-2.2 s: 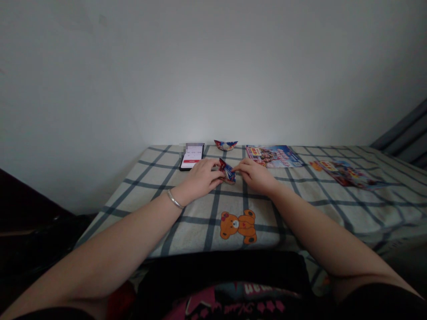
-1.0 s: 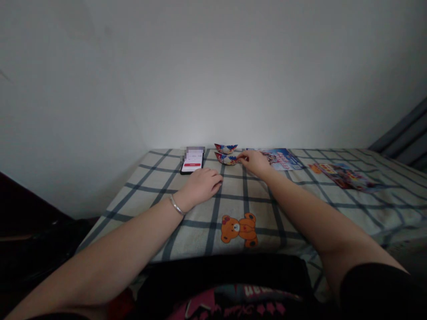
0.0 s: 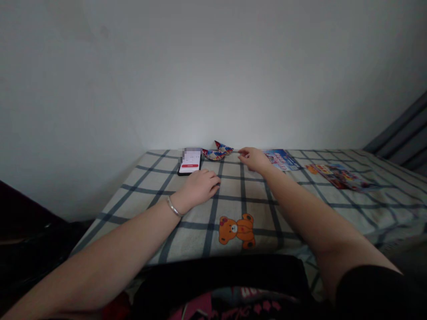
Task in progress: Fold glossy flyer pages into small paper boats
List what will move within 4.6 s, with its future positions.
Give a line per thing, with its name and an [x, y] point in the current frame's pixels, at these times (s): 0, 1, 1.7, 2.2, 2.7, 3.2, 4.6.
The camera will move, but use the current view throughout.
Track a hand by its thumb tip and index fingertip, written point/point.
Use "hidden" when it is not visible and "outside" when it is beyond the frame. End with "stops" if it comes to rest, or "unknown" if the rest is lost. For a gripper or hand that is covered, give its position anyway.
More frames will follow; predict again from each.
glossy flyer page: [273, 159] [270, 158] [240, 173] [238, 179] [229, 197] [226, 189] [224, 187]
left hand: [217, 187]/[218, 184] [217, 188]/[220, 184] [221, 190]/[226, 178] [223, 190]/[223, 189] [222, 193]/[224, 176] [224, 191]/[214, 174] [220, 184]/[216, 175]
right hand: [239, 157]/[238, 153] [252, 168]/[253, 169] [234, 190]/[231, 194] [241, 177]/[240, 166] [233, 195]/[224, 178] [237, 192]/[230, 178] [245, 193]/[243, 195]

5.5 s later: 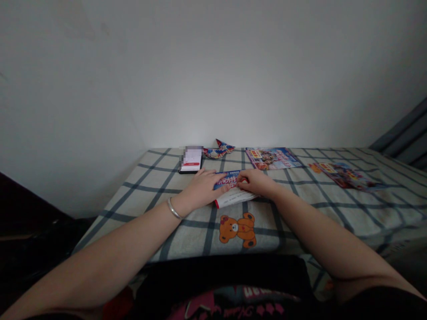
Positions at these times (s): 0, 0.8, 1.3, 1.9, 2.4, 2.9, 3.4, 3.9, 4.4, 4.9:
left hand: [229, 187]/[228, 176] [223, 189]/[226, 176] [223, 190]/[225, 176] [222, 188]/[224, 175] [222, 187]/[223, 173] [220, 185]/[220, 174] [218, 181]/[219, 176] [217, 179]/[217, 175] stops
right hand: [238, 184]/[238, 184] [240, 177]/[241, 178] [236, 185]/[236, 178] [240, 189]/[235, 173] [242, 186]/[237, 176] [244, 182]/[242, 179] [249, 183]/[246, 180] [250, 180]/[247, 176] [249, 178]/[249, 178] [247, 180]/[245, 177]

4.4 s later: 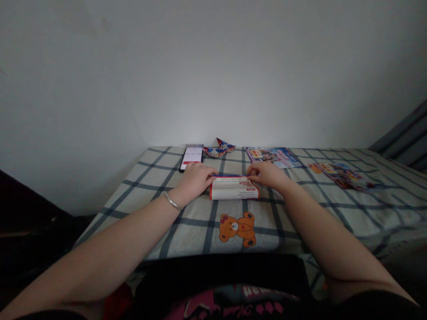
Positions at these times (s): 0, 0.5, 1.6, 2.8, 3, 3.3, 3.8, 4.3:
right hand: [250, 178]/[249, 178] [248, 179]/[245, 177] [246, 176]/[245, 176] [245, 173]/[243, 173] [245, 174]/[243, 173] [245, 174]/[240, 175] [240, 182]/[240, 175] [235, 187]/[233, 181]

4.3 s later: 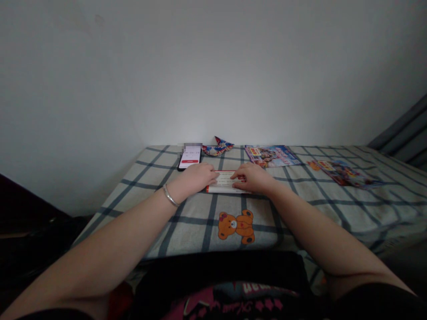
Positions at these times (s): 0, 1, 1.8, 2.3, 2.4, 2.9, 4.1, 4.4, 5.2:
glossy flyer page: [228, 182] [228, 182] [228, 183] [228, 183] [228, 183] [228, 184] [225, 173] stops
left hand: [215, 182]/[215, 178] [227, 192]/[216, 179] [219, 193]/[218, 176] [214, 194]/[218, 176] [214, 194]/[217, 176] [214, 194]/[220, 179] [223, 185]/[219, 185] [222, 180]/[219, 183] [219, 176]/[219, 179]
right hand: [234, 185]/[231, 179] [231, 194]/[232, 179] [237, 196]/[232, 177] [244, 196]/[236, 177] [246, 196]/[237, 176] [247, 197]/[239, 174] [235, 181]/[233, 182] [233, 181]/[232, 182] [236, 176]/[234, 177]

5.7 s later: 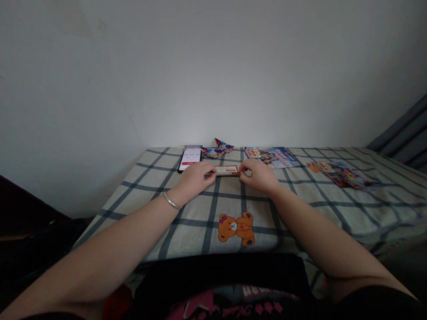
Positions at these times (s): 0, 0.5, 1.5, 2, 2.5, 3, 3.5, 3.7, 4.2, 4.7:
glossy flyer page: [225, 171] [222, 169] [224, 175] [225, 171] [227, 170] [229, 171] [228, 173] [228, 173] [232, 178] [232, 185]
left hand: [214, 174]/[215, 176] [211, 172]/[211, 173] [217, 181]/[218, 183] [210, 176]/[210, 177] [207, 174]/[206, 175] [215, 183]/[221, 180] [219, 191]/[225, 187] [219, 191]/[225, 187] [219, 188]/[223, 180] [220, 187]/[223, 176]
right hand: [242, 173]/[240, 173] [248, 168]/[245, 168] [230, 183]/[229, 185] [241, 175]/[238, 177] [248, 173]/[245, 176] [243, 180]/[242, 182] [244, 184]/[237, 182] [245, 181]/[241, 183] [244, 192]/[243, 193] [244, 197]/[242, 198]

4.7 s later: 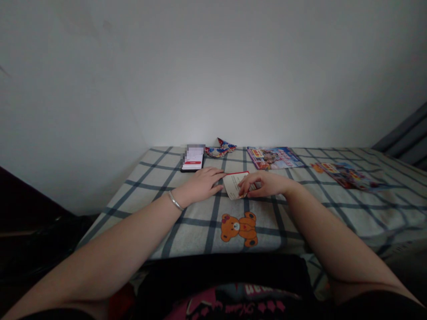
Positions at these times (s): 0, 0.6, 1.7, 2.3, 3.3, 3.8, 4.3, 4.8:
left hand: [223, 186]/[226, 176] [221, 186]/[227, 179] [222, 183]/[229, 180] [225, 181]/[229, 180] [224, 176]/[225, 174] [223, 175]/[223, 176] [216, 171]/[219, 170] [216, 171]/[219, 170]
right hand: [247, 197]/[245, 198] [238, 188]/[240, 190] [234, 178]/[236, 179] [235, 176]/[235, 175] [234, 178]/[234, 177] [234, 177]/[234, 176] [241, 172]/[239, 168] [241, 171]/[240, 169]

